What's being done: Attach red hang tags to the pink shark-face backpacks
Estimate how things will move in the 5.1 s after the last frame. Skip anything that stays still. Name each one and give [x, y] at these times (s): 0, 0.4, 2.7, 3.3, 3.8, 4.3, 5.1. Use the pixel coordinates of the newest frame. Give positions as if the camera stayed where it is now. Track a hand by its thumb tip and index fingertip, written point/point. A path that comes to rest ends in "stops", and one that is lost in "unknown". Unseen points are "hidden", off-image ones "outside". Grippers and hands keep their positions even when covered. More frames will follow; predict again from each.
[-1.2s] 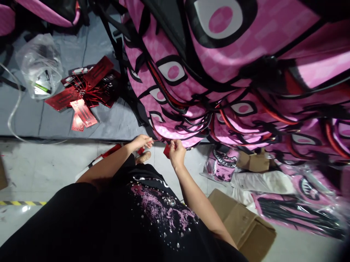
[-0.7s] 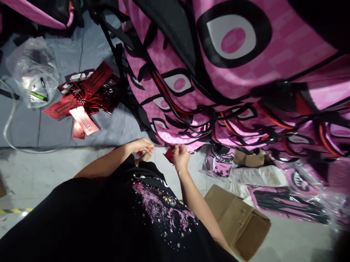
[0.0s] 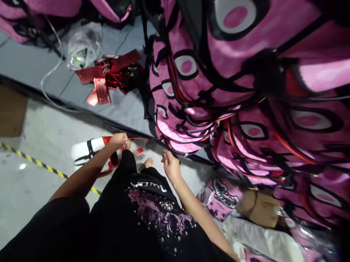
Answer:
bunch of red hang tags on string: [165, 158] [140, 170] [161, 169] [146, 174] [139, 205] [131, 206] [146, 152]
small red card tag: [139, 151] [139, 151] [140, 155] [132, 177] [126, 198] [116, 199] [128, 151]
left hand: [127, 142]/[128, 144] [126, 171]/[127, 172] [141, 157]/[141, 156] [133, 170]/[135, 172] [126, 191]/[131, 176] [115, 194]/[127, 181] [129, 140]/[138, 132]
right hand: [165, 159]/[161, 151] [141, 173]/[139, 175] [145, 169]/[142, 166] [144, 174]/[142, 174] [135, 197]/[134, 193] [125, 197]/[124, 190] [137, 145]/[131, 143]

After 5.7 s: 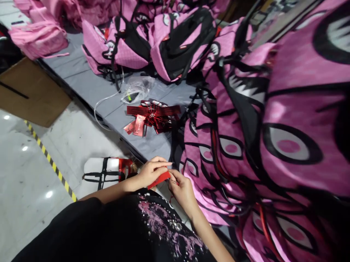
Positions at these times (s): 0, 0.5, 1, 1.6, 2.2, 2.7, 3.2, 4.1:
bunch of red hang tags on string: [172, 186] [166, 148] [149, 139] [147, 150] [147, 149] [157, 166] [169, 174] [160, 181]
long red foil tag: [130, 127] [130, 127] [130, 127] [128, 129] [128, 130] [132, 135] [160, 158] hidden
left hand: [166, 167]/[172, 164] [150, 143]/[156, 140] [143, 130]/[149, 134] [124, 139]/[126, 132] [128, 133]/[124, 127] [133, 131]/[134, 130] [160, 159]/[167, 156] [168, 162]/[173, 160]
right hand: [169, 178]/[162, 173] [159, 148]/[159, 141] [149, 138]/[150, 131] [149, 142]/[151, 147] [151, 142]/[153, 148] [163, 159]/[163, 163] [180, 160]/[181, 169] [173, 171]/[168, 171]

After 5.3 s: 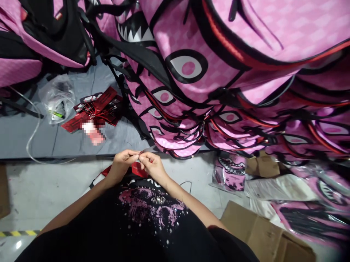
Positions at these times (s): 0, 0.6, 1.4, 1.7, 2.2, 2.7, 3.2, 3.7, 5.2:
bunch of red hang tags on string: [139, 168] [144, 156] [164, 161] [163, 159] [166, 160] [165, 158] [156, 163] [162, 159] [162, 159]
left hand: [139, 156]/[138, 155] [132, 148]/[131, 149] [163, 149]/[162, 150] [163, 152]/[163, 152] [160, 154]/[161, 154] [160, 155]/[161, 155] [158, 159]/[158, 152] [161, 155]/[162, 155] [161, 156]/[162, 157]
right hand: [139, 156]/[139, 161] [158, 157]/[153, 156] [167, 153]/[164, 152] [166, 153]/[164, 152] [173, 153]/[172, 155] [172, 149]/[171, 151] [169, 148]/[169, 149] [165, 153]/[162, 154] [166, 157]/[165, 158]

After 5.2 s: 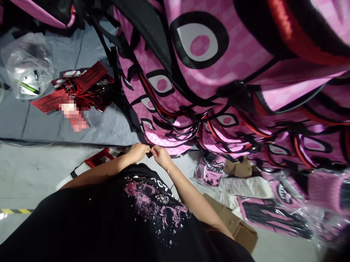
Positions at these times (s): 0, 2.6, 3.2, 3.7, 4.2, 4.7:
bunch of red hang tags on string: [149, 154] hidden [155, 158] [154, 159] [154, 154] [145, 163]
left hand: [148, 151]/[150, 152] [154, 151]/[156, 154] [159, 159]/[158, 160] [158, 154]/[156, 156] [151, 142]/[154, 147] [145, 151]/[148, 154]
right hand: [154, 152]/[152, 154] [154, 147]/[158, 150] [176, 137]/[167, 137] [162, 145]/[161, 145] [170, 145]/[172, 145] [156, 148]/[154, 153]

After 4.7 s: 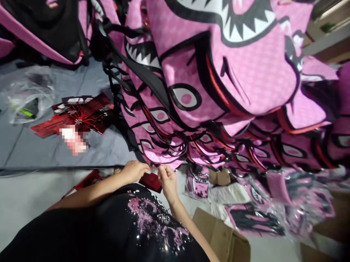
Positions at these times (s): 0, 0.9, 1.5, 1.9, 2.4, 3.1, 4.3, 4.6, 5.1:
bunch of red hang tags on string: [151, 180] [161, 169] [164, 169] [155, 168] [157, 165] [162, 166] [163, 171] [164, 173] [166, 173]
left hand: [149, 169]/[151, 171] [157, 153]/[158, 153] [162, 155]/[163, 156] [153, 165]/[159, 155] [156, 156]/[156, 156] [163, 157]/[162, 160] [163, 158]/[163, 160] [161, 160]/[162, 160] [160, 160]/[160, 160]
right hand: [161, 165]/[159, 170] [168, 158]/[166, 156] [169, 156]/[167, 158] [173, 157]/[172, 156] [163, 156]/[162, 156] [167, 156]/[166, 159] [168, 159]/[167, 162] [166, 159]/[165, 163] [165, 160]/[165, 164]

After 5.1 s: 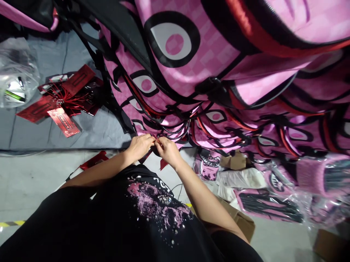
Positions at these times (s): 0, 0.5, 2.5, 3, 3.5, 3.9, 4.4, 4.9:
bunch of red hang tags on string: [157, 157] [157, 155] [144, 152] [142, 151] [147, 149] [141, 148] [140, 138] [141, 127]
left hand: [152, 143]/[153, 143] [151, 144]/[153, 144] [149, 142]/[152, 143] [150, 140]/[151, 141] [150, 138]/[155, 136] [151, 138]/[150, 137] [139, 117]/[137, 120] [140, 114]/[145, 117]
right hand: [156, 143]/[157, 147] [155, 143]/[157, 147] [147, 136]/[154, 142] [151, 137]/[153, 142] unknown

